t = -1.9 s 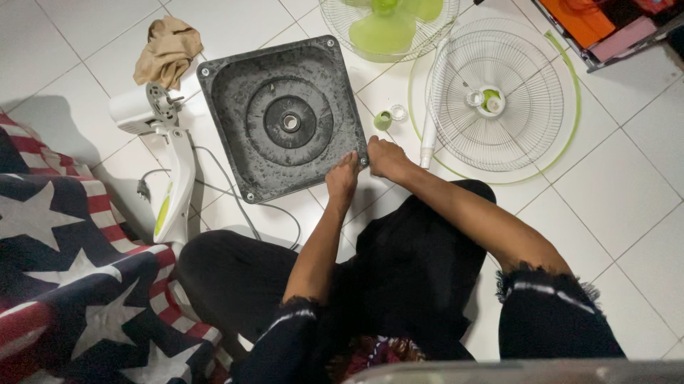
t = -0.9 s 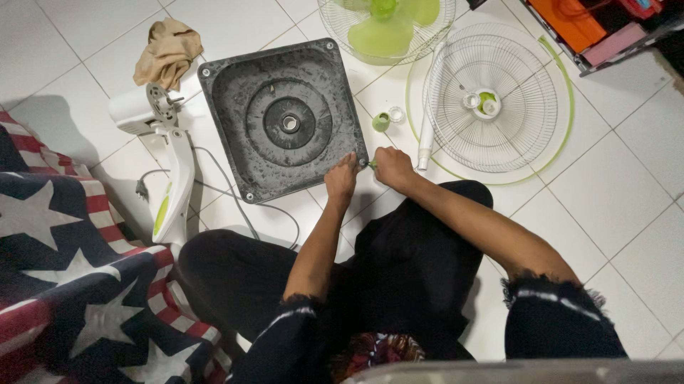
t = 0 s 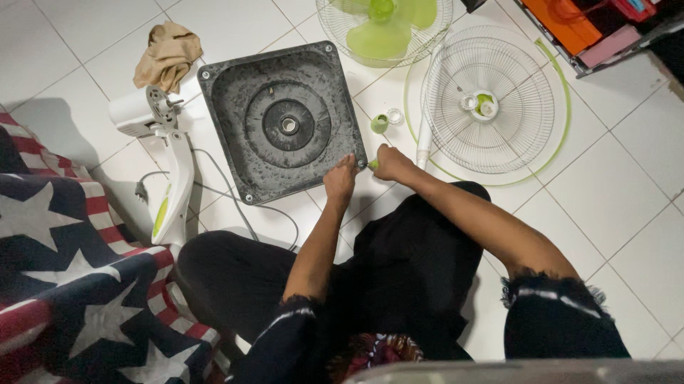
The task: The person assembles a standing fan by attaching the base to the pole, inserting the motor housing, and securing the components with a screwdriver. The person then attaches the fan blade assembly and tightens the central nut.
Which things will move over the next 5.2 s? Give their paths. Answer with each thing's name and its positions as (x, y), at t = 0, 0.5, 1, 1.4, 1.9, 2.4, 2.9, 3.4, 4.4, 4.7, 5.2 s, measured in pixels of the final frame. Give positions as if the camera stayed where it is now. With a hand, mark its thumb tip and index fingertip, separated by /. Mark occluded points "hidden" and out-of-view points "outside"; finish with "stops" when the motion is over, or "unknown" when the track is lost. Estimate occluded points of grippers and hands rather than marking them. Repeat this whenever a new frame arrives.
right hand: (370, 167)/(384, 158) (370, 169)/(375, 168) (380, 170)/(385, 152) (371, 168)/(373, 165) (369, 170)/(384, 151) (373, 170)/(378, 168) (367, 181)/(393, 165) (370, 169)/(374, 166) (370, 168)/(372, 165) (373, 164)/(373, 161) (377, 174)/(382, 161)

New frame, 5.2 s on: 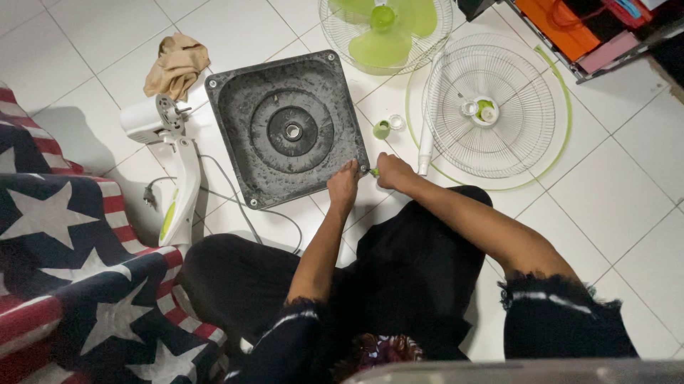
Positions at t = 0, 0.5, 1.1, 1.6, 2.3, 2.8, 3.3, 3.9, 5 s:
right hand: (379, 178)/(384, 166) (374, 175)/(379, 174) (372, 171)/(377, 169) (374, 176)/(377, 175) (374, 173)/(379, 172) (373, 166)/(379, 166) (380, 173)/(382, 173) (380, 159)/(388, 169) (372, 162)/(377, 173)

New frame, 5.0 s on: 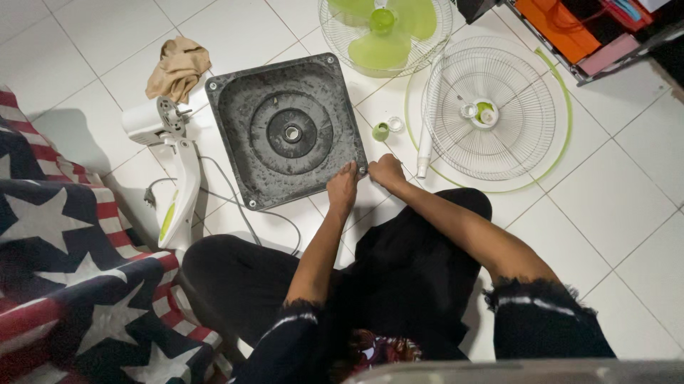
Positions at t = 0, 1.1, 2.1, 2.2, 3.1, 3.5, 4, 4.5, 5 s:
right hand: (372, 164)/(376, 174) (365, 170)/(376, 180) (375, 168)/(386, 178) (376, 178)/(398, 161) (372, 171)/(379, 178) (372, 175)/(377, 173) (374, 167)/(386, 172) (381, 172)/(383, 170) (375, 172)/(379, 173)

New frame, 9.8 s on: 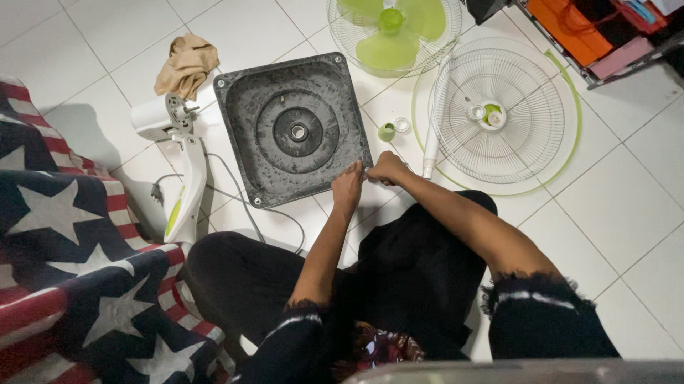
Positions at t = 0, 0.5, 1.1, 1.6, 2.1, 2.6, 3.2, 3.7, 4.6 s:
green-handled screwdriver: (374, 172) (376, 172) (373, 168) (374, 167) (374, 169) (375, 169) (398, 183) (394, 193) (398, 193)
left hand: (365, 176)/(359, 162) (365, 175)/(360, 163) (366, 173)/(360, 161) (363, 174)/(359, 160) (362, 174)/(359, 161) (364, 175)/(359, 161) (352, 187)/(351, 170) (340, 191)/(333, 169) (309, 208)/(305, 181)
right hand: (370, 175)/(382, 179) (381, 173)/(385, 174) (379, 173)/(380, 171) (380, 175)/(380, 172) (376, 175)/(382, 169) (378, 167)/(384, 172) (392, 183)/(392, 189) (393, 198)/(395, 185) (400, 204)/(402, 192)

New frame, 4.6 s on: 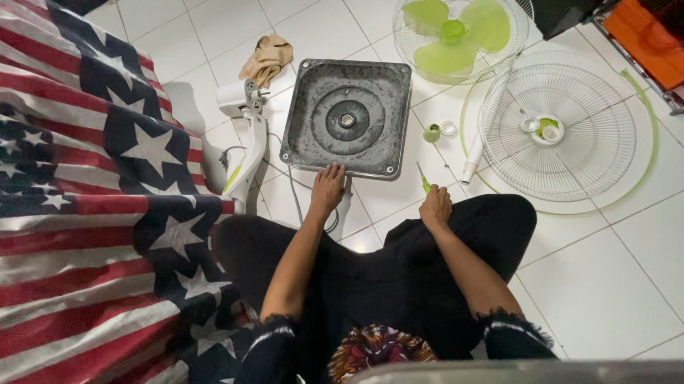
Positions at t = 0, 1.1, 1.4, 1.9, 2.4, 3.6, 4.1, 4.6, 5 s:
square fan base, white with dark underside: (346, 118) (346, 118) (346, 118) (346, 118) (346, 118) (350, 129) (342, 140) (347, 128) (344, 123)
left hand: (342, 190)/(342, 165) (324, 184)/(324, 159) (338, 184)/(340, 160) (341, 183)/(342, 158) (335, 168)/(337, 161) (339, 159)/(341, 137) (328, 147)/(325, 116) (341, 114)/(328, 79) (340, 103)/(326, 64)
right hand: (428, 199)/(432, 188) (404, 186)/(417, 162) (435, 178)/(452, 166) (452, 175)/(476, 177) (432, 175)/(450, 152) (378, 152)/(372, 136) (365, 145)/(360, 119) (361, 108)/(363, 73) (396, 114)/(412, 99)

